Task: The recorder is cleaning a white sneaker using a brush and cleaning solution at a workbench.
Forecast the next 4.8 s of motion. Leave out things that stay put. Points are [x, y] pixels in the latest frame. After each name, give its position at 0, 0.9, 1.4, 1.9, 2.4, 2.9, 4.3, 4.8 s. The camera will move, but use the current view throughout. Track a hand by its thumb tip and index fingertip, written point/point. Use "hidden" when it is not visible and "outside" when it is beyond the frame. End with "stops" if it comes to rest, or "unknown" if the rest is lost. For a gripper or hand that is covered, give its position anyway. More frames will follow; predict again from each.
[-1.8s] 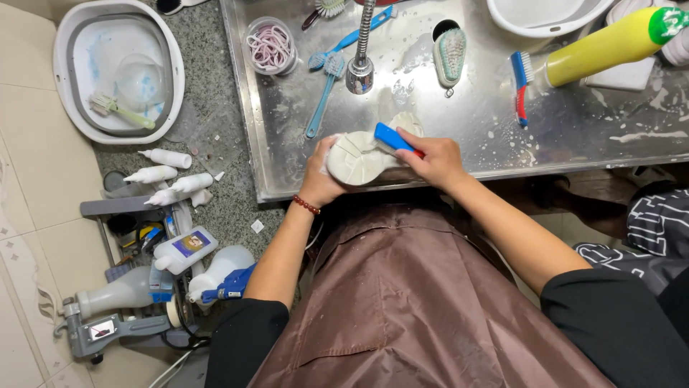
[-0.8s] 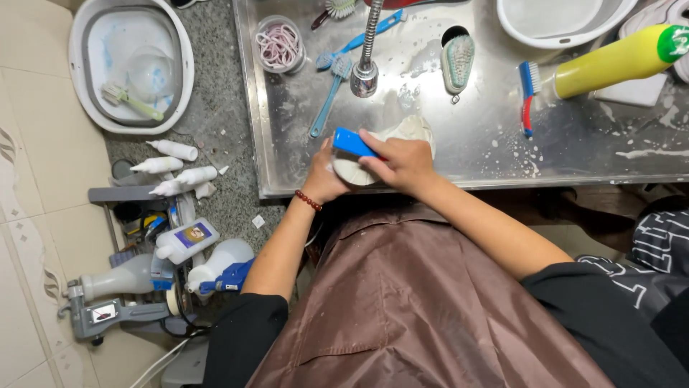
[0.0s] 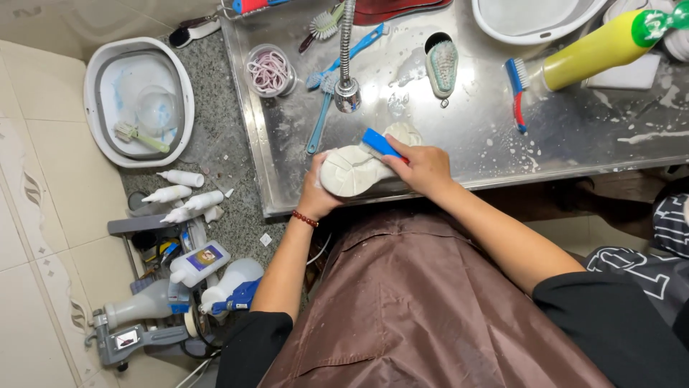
white sneaker with navy logo: [366, 164] [365, 169] [363, 170] [366, 167] [360, 171] [367, 169] [380, 142] [381, 146]
blue and red scrub brush: [383, 145] [406, 154] [398, 141] [402, 125] [389, 134] [410, 129] [442, 107] [412, 108]
left hand: [357, 194]/[333, 152] [353, 193]/[334, 156] [353, 197]/[329, 157] [354, 196]/[330, 157] [347, 194]/[327, 159] [351, 197]/[328, 160] [366, 195]/[364, 164] [364, 123]/[343, 111]
right hand: [382, 163]/[383, 140] [408, 166]/[406, 143] [403, 155]/[407, 133] [409, 138]/[413, 121] [393, 150]/[394, 130] [403, 144]/[406, 127] [449, 111]/[425, 126] [416, 112]/[401, 121]

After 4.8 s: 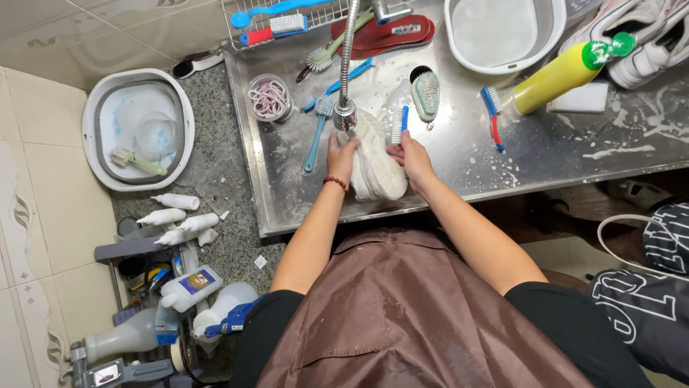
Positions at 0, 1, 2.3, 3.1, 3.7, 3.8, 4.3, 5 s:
white sneaker with navy logo: [374, 162] [353, 175] [368, 179] [367, 178] [367, 178] [364, 171] stops
blue and red scrub brush: [402, 126] [362, 171] [371, 169] [382, 146] [380, 153] [381, 169] [383, 135] [392, 144]
left hand: [357, 139]/[337, 129] [331, 155]/[340, 149] [345, 165]/[350, 154] [345, 167]/[348, 157] [349, 161]/[350, 154] [347, 155]/[348, 150] [344, 158]/[347, 150] [342, 158]/[345, 149]
right hand: [406, 130]/[392, 139] [368, 187]/[364, 161] [380, 184]/[381, 159] [385, 161]/[387, 138] [382, 166]/[385, 142] [380, 178]/[384, 151] [382, 145]/[389, 123] [392, 161]/[398, 142]

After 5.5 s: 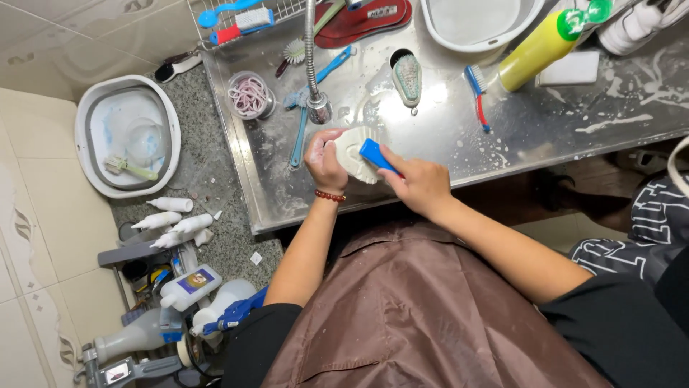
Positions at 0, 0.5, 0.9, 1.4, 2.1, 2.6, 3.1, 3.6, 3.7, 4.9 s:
white sneaker with navy logo: [356, 154] [358, 158] [357, 163] [355, 159] [356, 162] [350, 182] [349, 179] [351, 174] [353, 178] [386, 159]
blue and red scrub brush: [378, 157] [364, 158] [364, 146] [365, 178] [397, 160] [363, 167] [364, 160] [378, 171] [356, 158] [400, 181]
left hand: [329, 142]/[340, 135] [331, 144]/[341, 137] [327, 146]/[340, 139] [327, 147]/[346, 138] [372, 186]/[342, 137] [378, 181]/[357, 146] [369, 178]/[346, 144] [354, 175]/[328, 145] [359, 173]/[335, 147] [361, 143]/[373, 140]
right hand: [379, 164]/[380, 139] [375, 167]/[371, 143] [373, 167]/[367, 142] [370, 193]/[363, 169] [401, 170]/[403, 147] [378, 182]/[374, 154] [375, 177]/[376, 151] [380, 177]/[376, 158] [368, 174]/[366, 153] [405, 199]/[396, 175]

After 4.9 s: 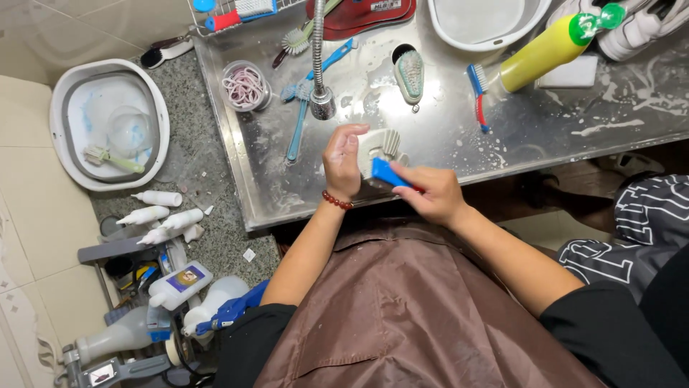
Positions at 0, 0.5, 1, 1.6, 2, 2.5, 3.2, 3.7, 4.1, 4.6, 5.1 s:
white sneaker with navy logo: [377, 152] [366, 154] [359, 162] [339, 164] [349, 163] [368, 161] [363, 156] [344, 141] [333, 147] [316, 156] [321, 162]
blue and red scrub brush: [390, 175] [383, 155] [374, 148] [356, 101] stops
flexible chrome faucet hose with spray head: [318, 69] [318, 69] [318, 69] [318, 69] [318, 69] [321, 77] [353, 70] [362, 64] stops
chrome faucet lever: outside outside outside outside [350, 8] [325, 14] [325, 14] hidden hidden hidden hidden
left hand: [352, 134]/[364, 133] [339, 133]/[354, 129] [330, 146]/[343, 139] [288, 157]/[288, 151] [292, 148]/[296, 143] [311, 137]/[315, 133] [305, 140]/[316, 136] [299, 143]/[301, 141] [286, 140]/[286, 146] [257, 154]/[267, 154] [263, 164]/[271, 161]
right hand: [394, 192]/[386, 169] [384, 173]/[382, 148] [375, 166]/[372, 141] [364, 92]/[371, 60] [349, 19]/outside [317, 129]/[313, 119] [343, 118]/[336, 108] [374, 106]/[373, 87] [384, 123]/[379, 110] [365, 125]/[356, 117] [360, 117]/[346, 120]

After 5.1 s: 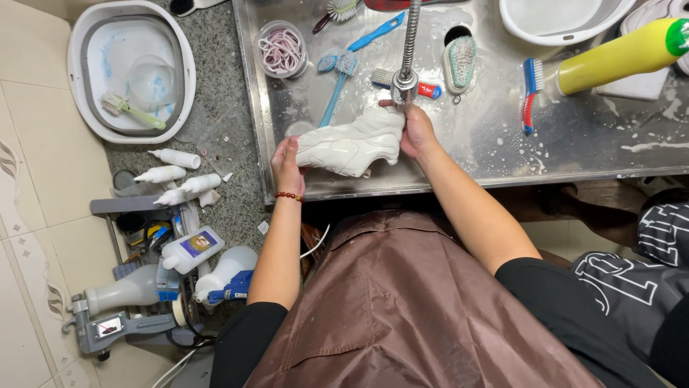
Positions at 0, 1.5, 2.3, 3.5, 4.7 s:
white sneaker with navy logo: [351, 143] [391, 121] [367, 113] [466, 114] [324, 155]
blue and red scrub brush: [407, 84] [407, 84] [407, 84] [407, 84] [387, 75]
left hand: [291, 139]/[298, 136] [326, 94]/[341, 93] [306, 113]/[314, 106] [399, 81]/[417, 76] [278, 150]/[270, 147]
right hand: [399, 102]/[383, 103] [429, 119]/[437, 104] [423, 93]/[417, 86] [539, 111]/[522, 101] [389, 99]/[390, 65]

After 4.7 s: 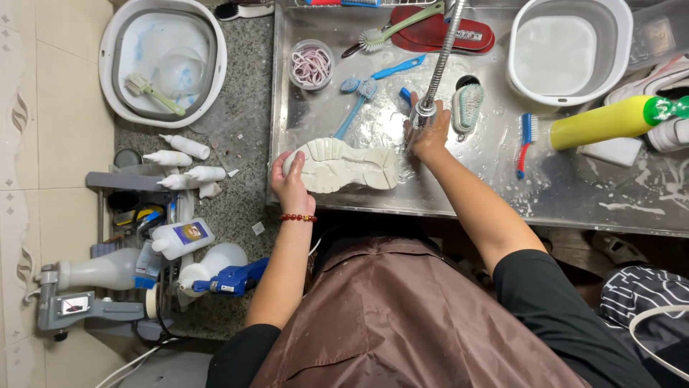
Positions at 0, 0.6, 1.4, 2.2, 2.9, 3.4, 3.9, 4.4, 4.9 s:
white sneaker with navy logo: [342, 166] [324, 161] [334, 166] [351, 170] [359, 180] [358, 180] [352, 173] [348, 174] [342, 177]
blue and red scrub brush: [410, 103] [416, 159] [409, 35] [455, 35] [426, 177] [424, 171] [420, 163] [402, 167] [384, 183]
chrome faucet lever: [450, 13] [443, 9] [434, 4] [463, 12] hidden hidden hidden hidden hidden
left hand: [299, 154]/[291, 150] [273, 156]/[265, 151] [307, 161]/[294, 148] [311, 202]/[327, 165] [390, 203]/[387, 156] [375, 201]/[379, 154] [370, 201]/[375, 153] [369, 199]/[372, 151] [364, 199]/[367, 154]
right hand: [409, 126]/[415, 94] [416, 147]/[406, 140] [426, 51]/[428, 22] [449, 47]/[469, 17] [427, 194]/[425, 175] [421, 190]/[419, 174] [416, 187]/[412, 169] [404, 191]/[399, 171] [395, 195]/[389, 177]

